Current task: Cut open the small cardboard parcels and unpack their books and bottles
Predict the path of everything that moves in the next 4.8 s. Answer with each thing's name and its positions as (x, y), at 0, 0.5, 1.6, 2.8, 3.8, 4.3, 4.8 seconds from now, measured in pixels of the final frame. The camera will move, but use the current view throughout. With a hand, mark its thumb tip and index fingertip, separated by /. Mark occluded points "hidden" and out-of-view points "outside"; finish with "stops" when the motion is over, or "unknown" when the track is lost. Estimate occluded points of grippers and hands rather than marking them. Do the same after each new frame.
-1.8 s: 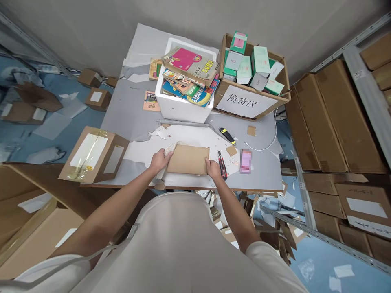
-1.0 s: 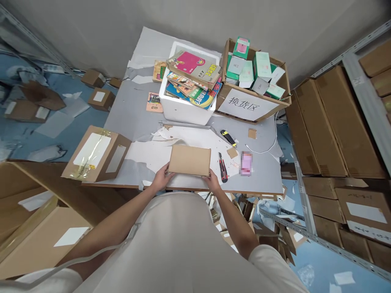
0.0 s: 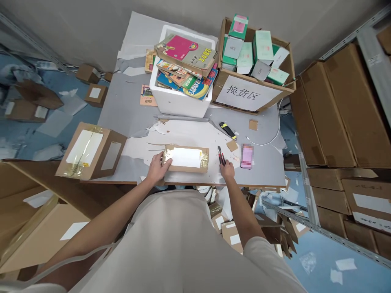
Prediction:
red and black utility knife: (222, 158) (186, 156) (179, 160) (232, 168) (219, 162) (217, 166) (219, 176)
left hand: (170, 160)/(164, 152) (174, 172)/(181, 165) (174, 172)/(181, 167) (176, 173)/(181, 167) (184, 169)/(185, 146) stops
right hand: (222, 166)/(225, 161) (198, 165)/(192, 155) (189, 162)/(174, 157) (238, 175)/(229, 163) (218, 166)/(215, 155) (220, 173)/(217, 162) (225, 185)/(222, 173)

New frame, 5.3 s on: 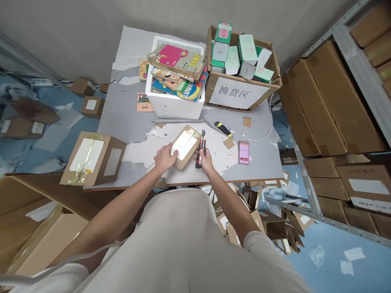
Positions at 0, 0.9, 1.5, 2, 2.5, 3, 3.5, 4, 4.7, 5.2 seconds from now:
red and black utility knife: (201, 151) (207, 158) (215, 153) (211, 149) (211, 155) (211, 166) (209, 158) (211, 158) (210, 154) (208, 152)
left hand: (178, 152)/(173, 144) (172, 135)/(171, 131) (184, 159)/(177, 136) (184, 159)/(179, 137) (185, 159)/(179, 137) (185, 159)/(179, 137) (172, 164)/(166, 155) (167, 158)/(169, 155) (167, 161)/(168, 158) (175, 151)/(169, 140)
right hand: (200, 147)/(200, 148) (207, 157)/(206, 155) (215, 156)/(215, 146) (212, 157)/(211, 146) (213, 162)/(210, 150) (213, 173)/(213, 159) (204, 159)/(208, 156) (205, 159)/(207, 158) unknown

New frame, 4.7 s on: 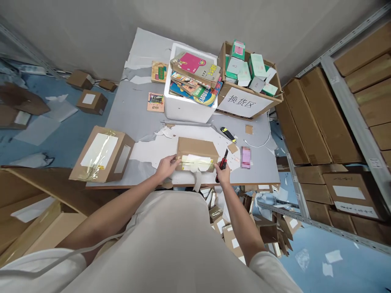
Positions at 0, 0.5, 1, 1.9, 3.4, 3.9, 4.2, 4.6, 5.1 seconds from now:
small taped cardboard parcel: (197, 155) (196, 154) (197, 153) (195, 150) (208, 154) (208, 154) (210, 151) (196, 154) (197, 157)
red and black utility knife: (219, 157) (218, 155) (208, 158) (206, 153) (231, 156) (226, 156) (231, 156) (210, 151) (199, 151)
torn strip of white paper: (198, 178) (198, 178) (165, 169) (172, 173) (154, 161) (154, 155) stops
left hand: (180, 161)/(179, 158) (190, 152)/(183, 141) (191, 146)/(190, 146) (197, 145)/(193, 151) (159, 148)/(154, 141) (197, 162)/(201, 138) (198, 161)/(200, 138) (184, 164)/(182, 138) (186, 171)/(193, 165)

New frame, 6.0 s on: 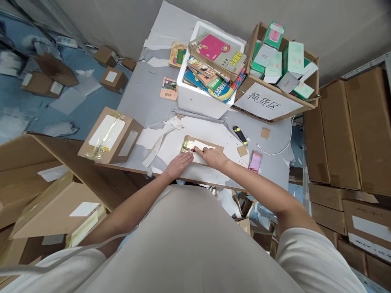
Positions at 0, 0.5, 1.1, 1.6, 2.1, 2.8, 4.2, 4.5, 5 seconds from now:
red and black utility knife: (195, 151) (241, 163) (242, 171) (243, 172) (237, 168) (237, 183) (220, 177) (235, 160) (234, 168)
left hand: (186, 165)/(195, 159) (185, 164)/(194, 158) (198, 166)/(201, 142) (198, 166)/(202, 139) (199, 162)/(201, 138) (200, 163)/(202, 138) (195, 128)/(196, 124) (184, 144)/(179, 138) (197, 158)/(200, 135)
right hand: (206, 155)/(196, 148) (248, 169)/(233, 160) (233, 172)/(235, 161) (229, 171)/(229, 160) (230, 173)/(226, 161) (230, 184)/(228, 171) (209, 171)/(209, 170) (224, 155)/(226, 154) (225, 168)/(228, 157)

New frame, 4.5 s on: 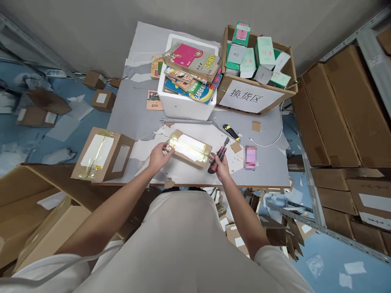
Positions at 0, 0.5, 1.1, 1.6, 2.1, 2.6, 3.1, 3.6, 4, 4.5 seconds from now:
red and black utility knife: (219, 157) (220, 165) (223, 168) (220, 177) (223, 159) (221, 164) stops
left hand: (173, 150)/(169, 145) (189, 161)/(189, 139) (191, 162)/(188, 139) (191, 163)/(188, 139) (185, 169)/(185, 154) (184, 173)/(184, 158) (181, 175)/(183, 160) (171, 159)/(177, 135) (166, 157)/(176, 137) (186, 157)/(181, 154)
right hand: (215, 154)/(217, 154) (218, 167)/(220, 156) (220, 169)/(216, 158) (223, 181)/(219, 169) (223, 168)/(223, 159) (198, 154)/(196, 142) (204, 133)/(205, 131) (199, 157)/(193, 149) (198, 175)/(192, 165) (202, 154)/(200, 156)

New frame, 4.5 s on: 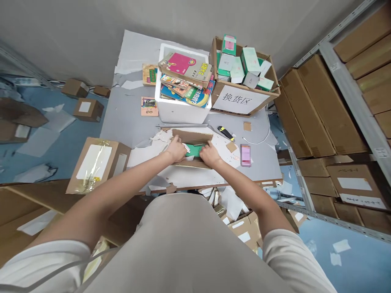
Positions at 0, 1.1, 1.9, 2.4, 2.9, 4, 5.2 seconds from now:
small taped cardboard parcel: (191, 150) (191, 152) (189, 150) (188, 132) stops
green and white product box: (193, 151) (192, 150) (189, 128) (203, 174) (202, 170) (202, 171) (194, 172)
left hand: (188, 159)/(183, 156) (179, 167)/(168, 143) (185, 159)/(169, 139) (182, 144)/(169, 129) (198, 179)/(194, 161) (203, 177)/(203, 158) (199, 174)/(197, 160)
right hand: (203, 155)/(200, 157) (177, 158)/(171, 149) (203, 141)/(209, 130) (204, 181)/(203, 173) (201, 178)/(199, 163) (202, 176)/(198, 163) (198, 170)/(200, 161)

